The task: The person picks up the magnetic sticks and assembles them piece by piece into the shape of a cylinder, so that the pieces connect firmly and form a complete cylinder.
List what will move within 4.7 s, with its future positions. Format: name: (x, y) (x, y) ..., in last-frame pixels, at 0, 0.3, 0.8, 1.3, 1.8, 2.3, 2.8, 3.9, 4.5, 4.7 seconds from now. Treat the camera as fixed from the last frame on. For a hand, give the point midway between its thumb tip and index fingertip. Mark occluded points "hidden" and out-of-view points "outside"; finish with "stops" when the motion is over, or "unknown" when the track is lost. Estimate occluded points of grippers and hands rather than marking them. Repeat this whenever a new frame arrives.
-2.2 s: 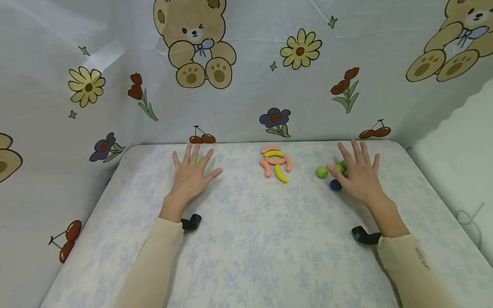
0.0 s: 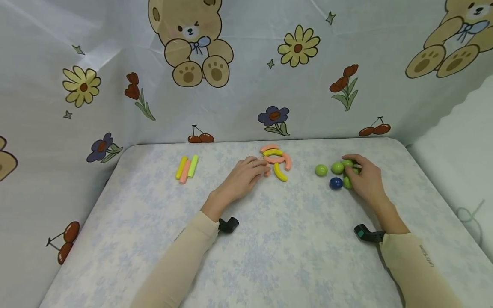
pink curved magnetic stick: (267, 170) (266, 168) (258, 172) (255, 172) (250, 171) (252, 173) (253, 174) (248, 170) (248, 172) (250, 180)
green magnetic ball: (347, 163) (347, 164) (345, 157) (290, 170) (265, 173) (268, 178) (267, 178) (263, 170) (258, 166) (255, 166)
green magnetic ball: (321, 170) (321, 170) (321, 170) (321, 170) (321, 170) (321, 170) hidden (305, 167) (274, 174) (265, 182)
left hand: (269, 174) (270, 172) (263, 172) (261, 174) (259, 171) (261, 174) (261, 175) (254, 170) stops
right hand: (350, 162) (351, 161) (347, 154) (292, 169) (266, 172) (281, 161) (304, 157) (308, 165) (276, 175) (266, 183)

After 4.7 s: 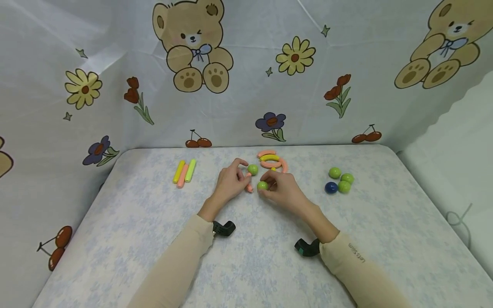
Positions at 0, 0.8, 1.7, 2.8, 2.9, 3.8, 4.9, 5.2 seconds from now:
pink curved magnetic stick: (270, 165) (270, 165) (273, 167) (277, 174) (278, 174) (269, 174) (264, 180) (265, 184)
green magnetic ball: (253, 169) (253, 171) (258, 174) (263, 179) (264, 181) (252, 177) stops
green magnetic ball: (263, 186) (257, 195) (254, 199) (249, 201) (248, 202) (235, 197) stops
yellow curved magnetic stick: (274, 169) (274, 169) (274, 178) (278, 182) stops
left hand: (252, 170) (254, 171) (256, 175) (260, 182) (260, 184) (248, 179) stops
right hand: (264, 187) (270, 174) (280, 173) (283, 175) (283, 175) (275, 174) (271, 181) (271, 184)

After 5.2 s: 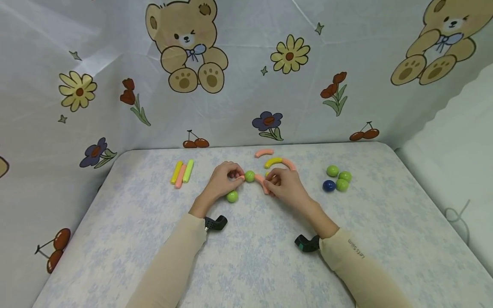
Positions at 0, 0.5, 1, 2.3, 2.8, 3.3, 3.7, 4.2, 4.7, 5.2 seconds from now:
pink curved magnetic stick: (263, 183) (264, 184) (264, 184) (264, 184) (262, 180) (254, 174) stops
pink curved magnetic stick: (290, 163) (290, 163) (286, 161) (287, 169) (280, 167) (260, 181) (254, 196) (249, 201) stops
right hand: (268, 183) (274, 174) (289, 166) (292, 169) (281, 166) (262, 180) (256, 196) (249, 199) (248, 200) (259, 190)

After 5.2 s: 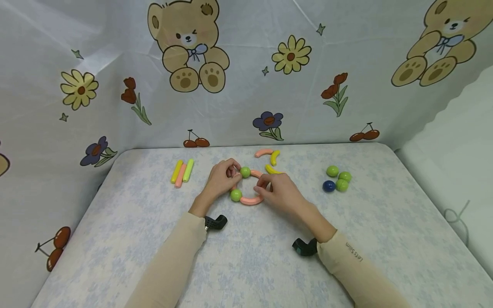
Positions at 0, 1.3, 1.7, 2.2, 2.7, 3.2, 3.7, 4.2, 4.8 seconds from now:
green magnetic ball: (332, 171) hidden (306, 170) (278, 182) (268, 186) (265, 189) (263, 192) stops
left hand: (243, 173) (243, 173) (243, 173) (243, 173) (243, 173) (243, 173) (244, 173) (248, 176) (215, 155)
right hand: (260, 190) (327, 167) (306, 168) (278, 184) (267, 186) (261, 196) (259, 194) stops

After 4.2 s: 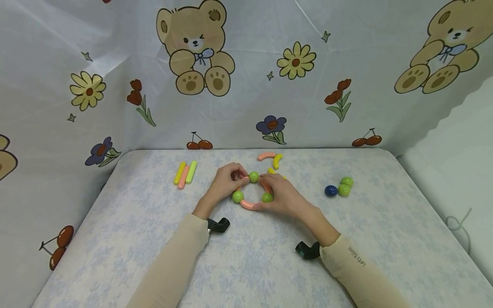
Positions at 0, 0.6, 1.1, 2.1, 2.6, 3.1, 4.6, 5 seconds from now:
pink curved magnetic stick: (243, 181) (243, 181) (243, 179) (243, 178) (243, 178) (243, 178) (253, 175) (253, 174)
pink curved magnetic stick: (263, 181) (266, 183) (266, 181) hidden hidden hidden (261, 198) (260, 196)
pink curved magnetic stick: (249, 206) (247, 203) (247, 202) (247, 201) (247, 201) (247, 201) (236, 190) (236, 188)
green magnetic ball: (253, 177) (256, 176) (255, 175) (255, 174) (255, 174) (255, 174) (264, 184) (265, 183)
green magnetic ball: (238, 197) (237, 194) (237, 191) (237, 191) (237, 191) (237, 191) (240, 176) (241, 175)
green magnetic ball: (267, 198) (266, 197) (266, 196) (266, 195) (266, 195) (266, 195) (246, 200) (244, 198)
yellow straight magnetic stick: (180, 173) (180, 173) (180, 173) (194, 157) (230, 170) (235, 178) (240, 164) (241, 160)
left hand: (251, 179) (219, 157) (174, 161) (196, 154) (232, 168) (240, 186) (236, 175) (200, 159)

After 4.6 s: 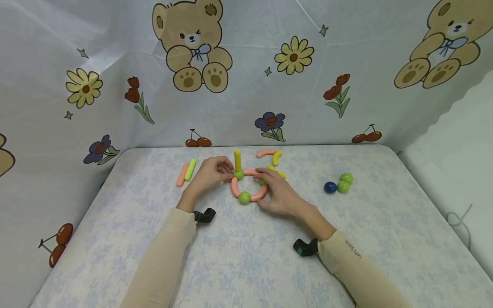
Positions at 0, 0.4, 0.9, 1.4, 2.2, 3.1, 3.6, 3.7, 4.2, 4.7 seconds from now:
pink curved magnetic stick: (251, 172) (252, 171) (252, 171) (252, 171) (252, 171) (254, 173) (259, 183) (260, 189) (265, 201) (266, 198)
pink curved magnetic stick: (260, 195) (259, 193) (259, 193) (259, 193) (259, 193) (254, 198) (249, 207) (246, 211) (242, 214) (242, 207)
pink curved magnetic stick: (234, 187) (234, 185) (234, 185) (234, 185) (234, 185) (234, 183) (239, 183) (239, 184) (243, 187) (248, 182)
green magnetic ball: (263, 181) (263, 181) (263, 181) (263, 181) (263, 181) (265, 183) (265, 199) (262, 204) (259, 214) (258, 209)
green magnetic ball: (239, 174) (240, 172) (240, 172) (240, 172) hidden (243, 172) (248, 178) (249, 181) (257, 186) (262, 183)
green magnetic ball: (244, 198) (243, 195) (243, 195) (243, 195) (243, 195) (239, 196) (234, 200) (231, 202) (232, 200) (236, 191)
yellow straight magnetic stick: (238, 161) (239, 157) (239, 157) (239, 157) (239, 157) (243, 158) (249, 164) (251, 168) (259, 173) (264, 171)
pink straight magnetic stick: (182, 175) (182, 175) (182, 177) (189, 163) (242, 181) (238, 182) (232, 188) (230, 188) (231, 187) (234, 177)
left hand: (235, 173) (198, 156) (186, 169) (191, 158) (245, 180) (232, 183) (237, 183) (241, 183) (247, 179) (239, 169)
right hand: (259, 188) (256, 190) (257, 191) (257, 189) (258, 188) (258, 184) (267, 180) (266, 183) (262, 185) (267, 185)

